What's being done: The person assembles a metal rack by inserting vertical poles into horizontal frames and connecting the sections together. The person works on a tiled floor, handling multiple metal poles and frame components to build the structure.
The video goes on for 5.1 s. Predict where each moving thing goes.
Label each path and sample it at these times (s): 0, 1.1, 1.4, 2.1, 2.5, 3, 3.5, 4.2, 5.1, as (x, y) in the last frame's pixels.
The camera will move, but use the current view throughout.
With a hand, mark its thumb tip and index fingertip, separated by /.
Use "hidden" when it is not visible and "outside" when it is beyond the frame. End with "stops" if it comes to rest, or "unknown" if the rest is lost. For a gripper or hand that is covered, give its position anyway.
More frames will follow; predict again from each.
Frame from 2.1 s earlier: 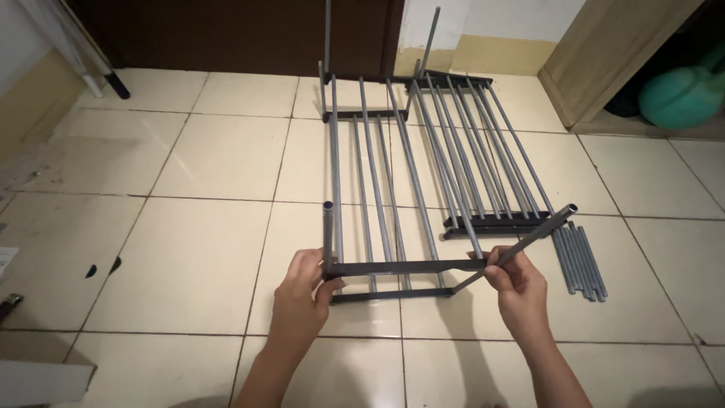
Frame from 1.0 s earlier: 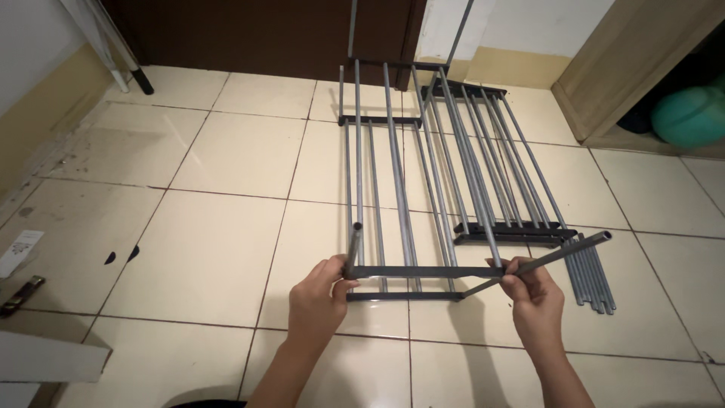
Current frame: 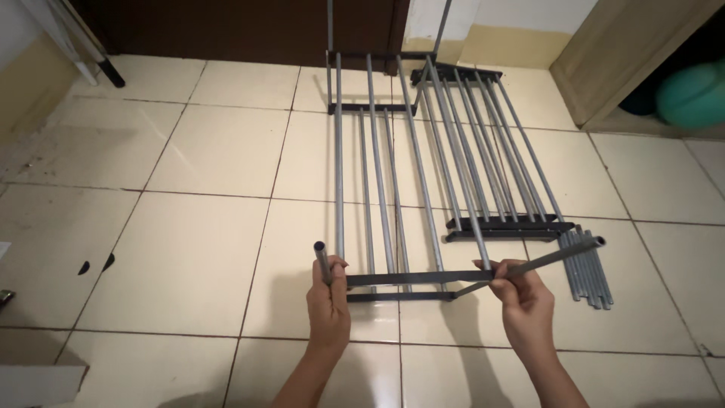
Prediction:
partly assembled gray metal rack: (393, 172) (390, 183) (381, 181) (383, 181) (391, 176) (396, 174) (395, 172) (391, 171) (306, 187)
left hand: (338, 267)/(346, 269) (341, 275)/(348, 270) (340, 282)/(344, 275) (340, 273)/(342, 271) (338, 266)/(343, 268) (336, 267)/(340, 264) (327, 261)/(341, 274) (320, 251)/(339, 258) (335, 301)/(284, 271)
right hand: (497, 280)/(495, 271) (377, 217)/(399, 187) (359, 214)/(383, 176) (466, 280)/(489, 263) (509, 261)/(503, 257) (520, 262)/(517, 246) (565, 234)/(551, 239) (567, 238)/(546, 240) (348, 270)/(333, 261)

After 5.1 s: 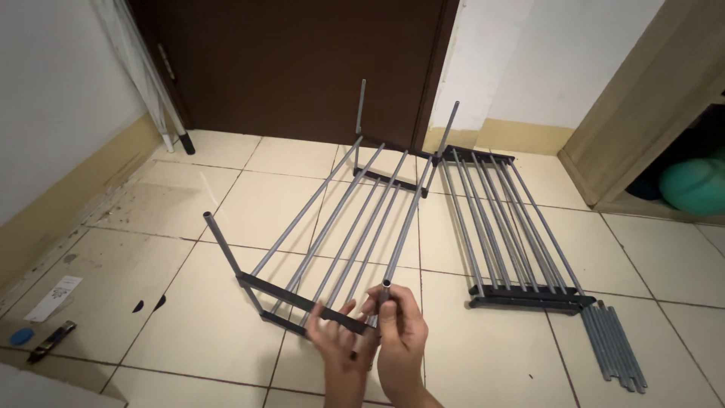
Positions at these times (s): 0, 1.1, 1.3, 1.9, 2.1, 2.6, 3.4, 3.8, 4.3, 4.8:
partly assembled gray metal rack: (353, 232) (322, 235) (317, 233) (328, 248) (353, 247) (344, 238) (371, 217) (379, 215) stops
left hand: (369, 334)/(327, 304) (241, 303)/(226, 291) (229, 309)/(214, 288) (179, 294)/(148, 299) (256, 286)/(243, 270) (408, 374)/(387, 324) (353, 315)/(340, 294) (356, 314)/(366, 300) (354, 326)/(360, 297) (357, 334)/(364, 301)
right hand: (387, 298)/(374, 291) (453, 207)/(469, 184) (452, 212)/(469, 186) (481, 282)/(483, 277) (482, 324)/(484, 318) (418, 353)/(418, 341) (480, 274)/(478, 260) (480, 292)/(486, 264) (484, 299)/(483, 271) (482, 296)/(485, 274)

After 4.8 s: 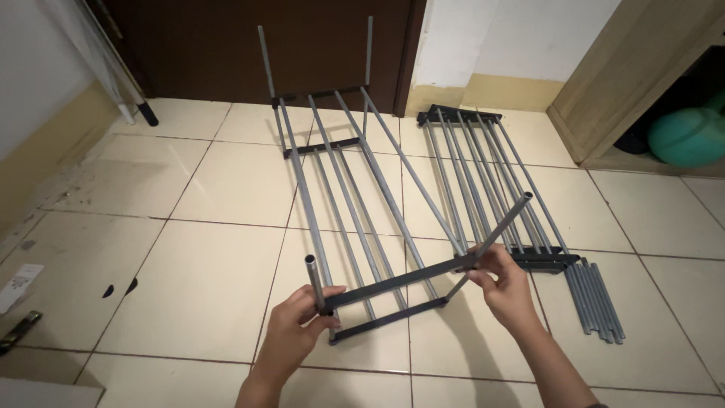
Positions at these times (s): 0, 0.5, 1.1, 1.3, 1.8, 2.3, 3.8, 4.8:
partly assembled gray metal rack: (356, 195) (359, 193) (359, 193) (361, 193) (360, 194) (361, 193) (373, 196) (389, 200)
left hand: (336, 322)/(343, 287) (336, 311)/(339, 279) (331, 311)/(341, 282) (333, 312)/(342, 282) (329, 313)/(341, 282) (332, 313)/(342, 283) (310, 290)/(316, 264) (321, 282)/(327, 277)
right hand: (469, 273)/(473, 250) (469, 271)/(473, 250) (472, 270)/(475, 252) (473, 270)/(476, 252) (474, 270)/(476, 252) (473, 271)/(476, 253) (456, 297)/(467, 279) (470, 302)/(476, 290)

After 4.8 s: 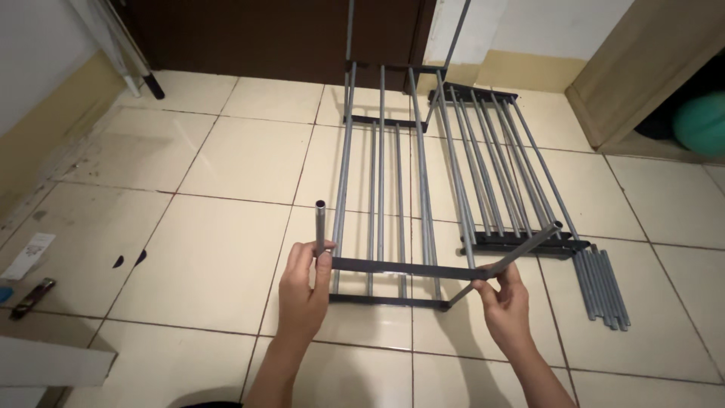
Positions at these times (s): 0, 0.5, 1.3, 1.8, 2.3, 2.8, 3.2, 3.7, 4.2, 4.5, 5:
partly assembled gray metal rack: (397, 176) (394, 171) (394, 177) (397, 173) (402, 166) (407, 158) (404, 159) (402, 160) (398, 150) (403, 173) (402, 172)
left hand: (325, 256)/(331, 252) (322, 262)/(330, 260) (324, 280)/(329, 267) (338, 269)/(336, 252) (340, 268)/(341, 257) (343, 262)/(335, 234) (339, 228)/(361, 214) (333, 213)/(351, 225) (321, 208)/(342, 223) (333, 208)/(347, 222) (327, 201)/(341, 221)
right hand: (475, 281)/(482, 269) (474, 282)/(481, 270) (339, 268)/(334, 252) (348, 258)/(343, 254) (343, 258)/(340, 247) (339, 247)/(342, 245) (424, 273)/(450, 250) (563, 206)/(546, 209) (552, 203)/(537, 217) (563, 212)/(552, 209) (425, 190)/(426, 168)

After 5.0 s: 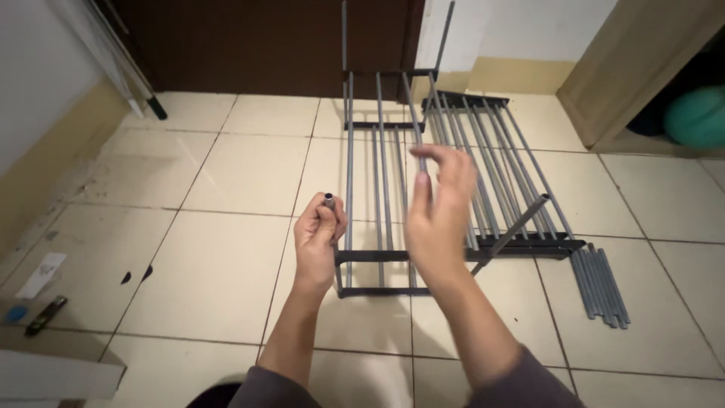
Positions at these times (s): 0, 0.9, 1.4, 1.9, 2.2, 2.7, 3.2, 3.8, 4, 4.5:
partly assembled gray metal rack: (397, 172) (388, 166) (402, 167) (403, 169) (404, 157) (405, 165) (404, 155) stops
left hand: (327, 202)/(340, 221) (329, 206)/(344, 220) (342, 226)/(351, 231) (346, 243)/(352, 250) (342, 238)/(348, 235) (348, 249)/(348, 249) (343, 241)/(343, 231) (329, 225)/(338, 220) (329, 225)/(339, 229) (325, 226)/(336, 231)
right hand: (418, 188)/(418, 168) (347, 210)/(358, 181) (488, 257)/(497, 234) (497, 252)/(493, 247) (498, 249)/(494, 242) (496, 249)/(495, 244) (495, 250)/(491, 245) (500, 244)/(496, 236) (498, 250)/(493, 244) (499, 253)/(495, 240)

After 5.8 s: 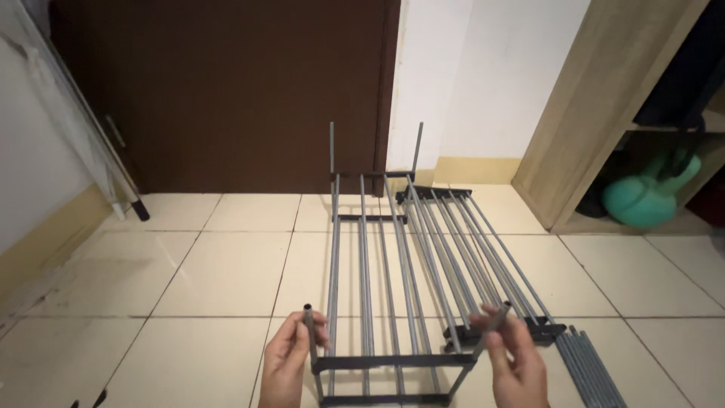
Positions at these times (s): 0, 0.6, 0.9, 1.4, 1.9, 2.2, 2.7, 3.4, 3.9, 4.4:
partly assembled gray metal rack: (382, 270) (379, 269) (379, 271) (382, 276) (378, 269) (377, 286) (381, 273) (376, 272) (380, 282) (380, 291)
shelf panel of gray rods with black ends: (468, 257) (468, 257) (468, 257) (468, 257) (468, 257) (468, 257) (468, 257) (463, 257) (468, 254) (500, 216)
left hand: (301, 324)/(322, 325) (305, 336)/(308, 346) (300, 334)/(311, 334) (309, 329)/(324, 331) (308, 322)/(320, 336) (306, 337)/(316, 322) (331, 366)/(320, 349) (318, 347)/(325, 369) (321, 365)/(324, 389) (331, 378)/(315, 369)
right hand: (493, 336)/(487, 310) (509, 335)/(501, 333) (513, 326)/(504, 327) (509, 317)/(500, 312) (506, 312)/(498, 311) (509, 336)/(517, 305) (531, 375)/(524, 365) (544, 320)/(562, 326) (559, 309)/(561, 316) (604, 285)/(591, 295)

